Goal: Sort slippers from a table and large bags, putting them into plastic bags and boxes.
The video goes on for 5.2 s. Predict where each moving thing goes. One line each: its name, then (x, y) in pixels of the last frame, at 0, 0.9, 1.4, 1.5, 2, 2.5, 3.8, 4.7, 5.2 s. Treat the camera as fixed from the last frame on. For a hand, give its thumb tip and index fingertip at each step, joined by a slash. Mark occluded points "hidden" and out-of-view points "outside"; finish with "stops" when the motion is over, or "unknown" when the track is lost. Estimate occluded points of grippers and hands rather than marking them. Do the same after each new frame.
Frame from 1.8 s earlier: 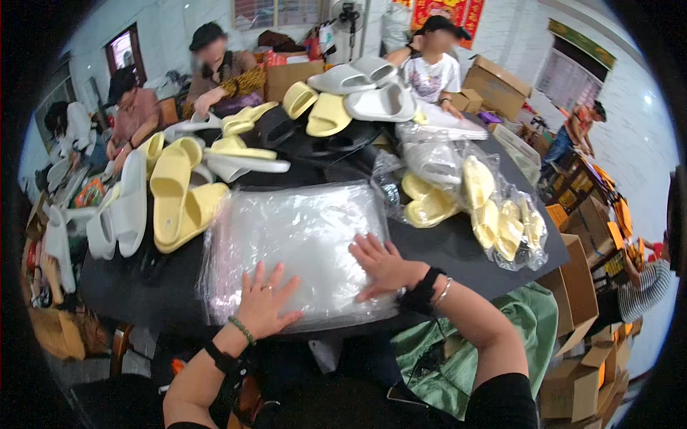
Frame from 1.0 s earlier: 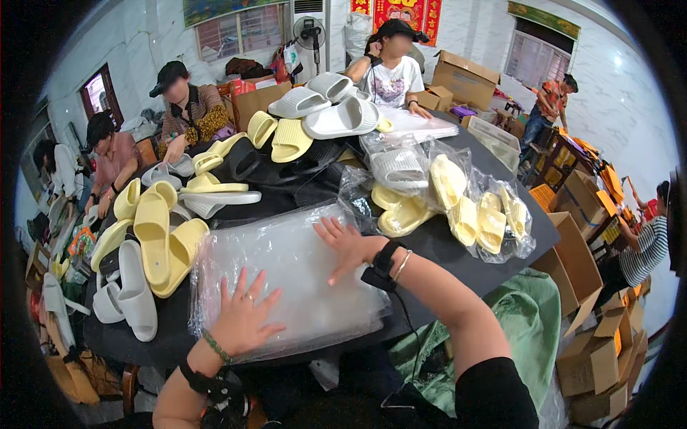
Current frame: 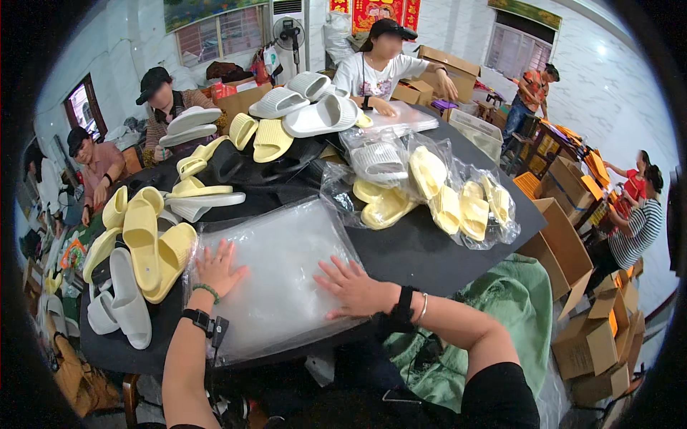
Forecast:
pair of yellow slippers: (437, 190) (437, 190) (437, 190) (439, 186) (495, 179) (327, 119) (247, 282) (249, 288) (249, 288)
clear plastic bag: (436, 187) (436, 187) (436, 187) (437, 182) (491, 179) (320, 125) (259, 285) (271, 289) (264, 289)
right hand: (329, 319)/(316, 273) (397, 220)/(413, 177) (434, 232)/(452, 194) (443, 222)/(456, 191) (520, 196)/(529, 171) (422, 157)/(444, 91) (337, 283)/(330, 269) (339, 285)/(333, 269) (341, 286)/(340, 271)

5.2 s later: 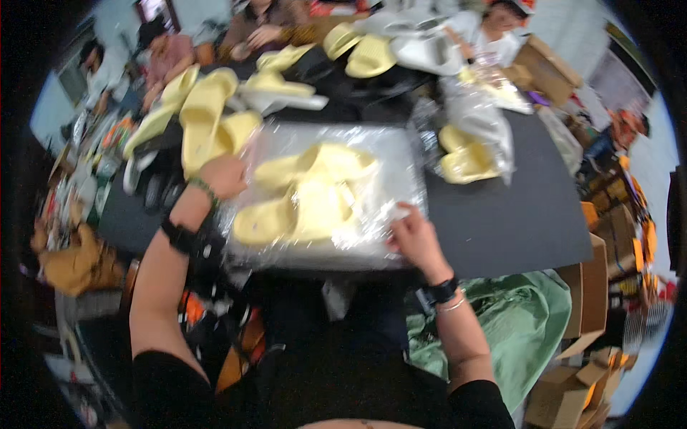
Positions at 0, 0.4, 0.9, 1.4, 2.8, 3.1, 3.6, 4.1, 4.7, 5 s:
pair of yellow slippers: (311, 193) (311, 193) (311, 193) (311, 193) (311, 193) (337, 174) (327, 172) (227, 188) (303, 143) (324, 180)
clear plastic bag: (317, 198) (310, 199) (313, 196) (324, 194) (326, 196) stops
left hand: (244, 182)/(238, 178) (267, 187)/(251, 178) (256, 150)/(250, 151) (255, 118)/(252, 120) (272, 201)/(293, 165) (296, 201)/(323, 164) (311, 175)/(321, 171) (206, 195)/(210, 186) (267, 163)/(269, 144) (315, 182)/(317, 172)
right hand: (394, 223)/(398, 208) (391, 223)/(394, 207) (397, 220)/(400, 201) (398, 235)/(404, 209) (391, 241)/(397, 170) (390, 246)/(393, 173) stops

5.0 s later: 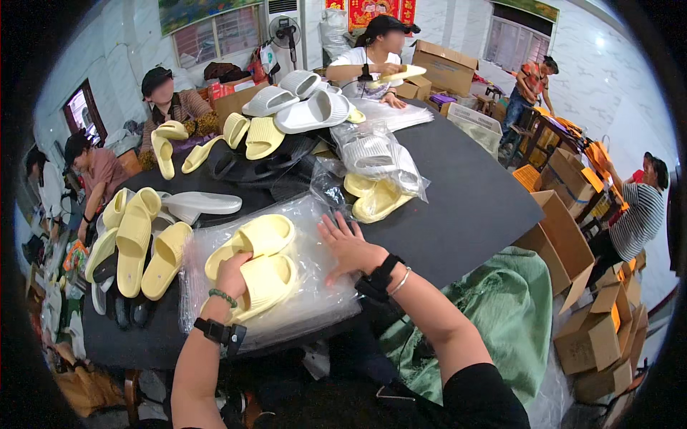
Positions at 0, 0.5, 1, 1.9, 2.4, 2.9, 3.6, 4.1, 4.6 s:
pair of yellow slippers: (255, 265) (255, 266) (250, 267) (244, 268) (259, 265) (200, 277) (91, 243) stops
left hand: (254, 266)/(254, 257) (253, 269)/(250, 260) (244, 270)/(249, 256) (231, 269)/(226, 250) (260, 263)/(259, 254) (196, 273)/(195, 263) (125, 240)/(116, 241) (161, 237)/(146, 220) (276, 307)/(265, 281)
right hand: (333, 287)/(320, 224) (320, 300)/(321, 258) (311, 300)/(317, 259) (314, 298)/(320, 259) (319, 298)/(323, 259) (320, 295)/(324, 256) (328, 294)/(331, 256) (321, 295)/(327, 257) (317, 298)/(323, 260)

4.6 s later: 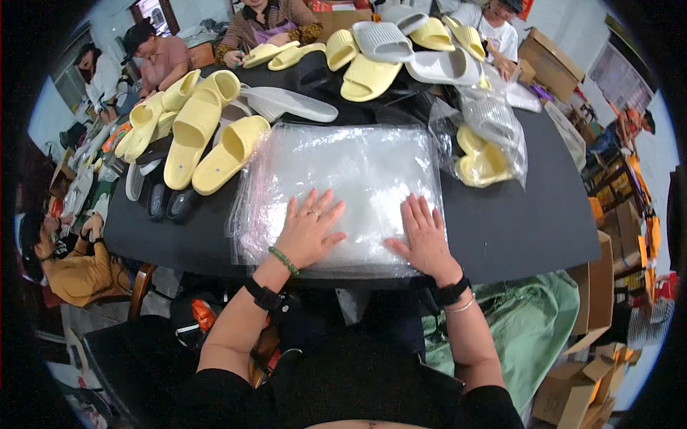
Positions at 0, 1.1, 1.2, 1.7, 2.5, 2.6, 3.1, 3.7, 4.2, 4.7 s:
green woven sack: (510, 332) (510, 332) (510, 332) (510, 332) (502, 331) (501, 337) (496, 332) (494, 329) stops
left hand: (343, 236)/(340, 204) (349, 235)/(344, 202) (349, 236)/(344, 203) (344, 237)/(342, 204) (315, 223)/(323, 196) (320, 224)/(328, 197) (311, 222)/(320, 195) (311, 234)/(314, 202) (322, 238)/(321, 207) (317, 242)/(319, 208)
right hand: (389, 241)/(409, 203) (399, 185)/(408, 149) (400, 198)/(406, 154) (391, 260)/(402, 219) (451, 333)/(454, 330) (458, 346)/(459, 347) (533, 373)/(544, 382) (509, 339)/(499, 333) (493, 330)/(484, 332) (493, 325)/(488, 335)

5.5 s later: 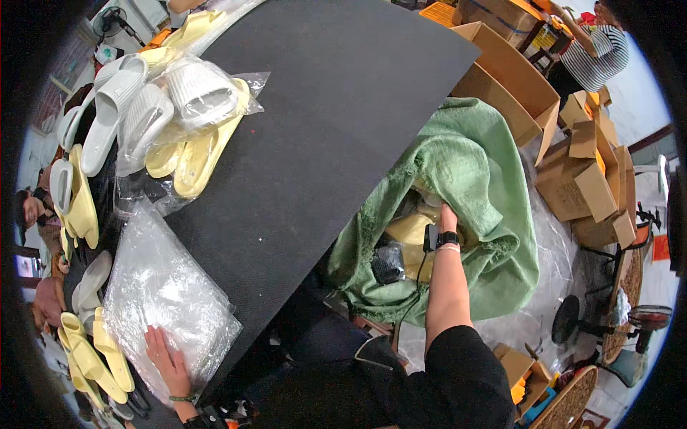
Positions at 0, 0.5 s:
right hand: (444, 195)/(448, 193) (437, 188)/(426, 183)

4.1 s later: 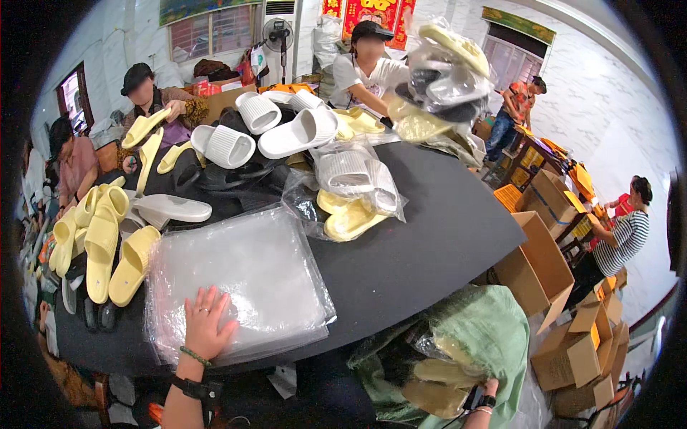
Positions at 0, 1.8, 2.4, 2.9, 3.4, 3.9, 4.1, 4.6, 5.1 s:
green woven sack: (451, 354) (451, 354) (451, 354) (451, 354) (435, 361) (438, 371) (441, 360) stops
bunch of bagged yellow and white slippers: (442, 370) (380, 138) (377, 173) stops
bagged black slippers: (400, 360) (400, 360) (400, 360) (400, 360) (400, 360) (400, 360) (400, 360) (400, 360) (422, 360)
left hand: (234, 326)/(223, 298) (238, 321)/(227, 294) (237, 322)/(226, 295) (233, 323)/(223, 295) (228, 324)/(220, 297) (231, 323)/(226, 296) (218, 319)/(215, 293) (212, 316)/(213, 291) unknown
right hand: (484, 357)/(482, 351) (416, 148)/(419, 148) (409, 203)/(406, 198) (410, 345)/(405, 344) (396, 370)/(395, 370) (488, 346)/(510, 342) (499, 336)/(522, 340) (415, 364)/(419, 371) (401, 362)/(408, 370)

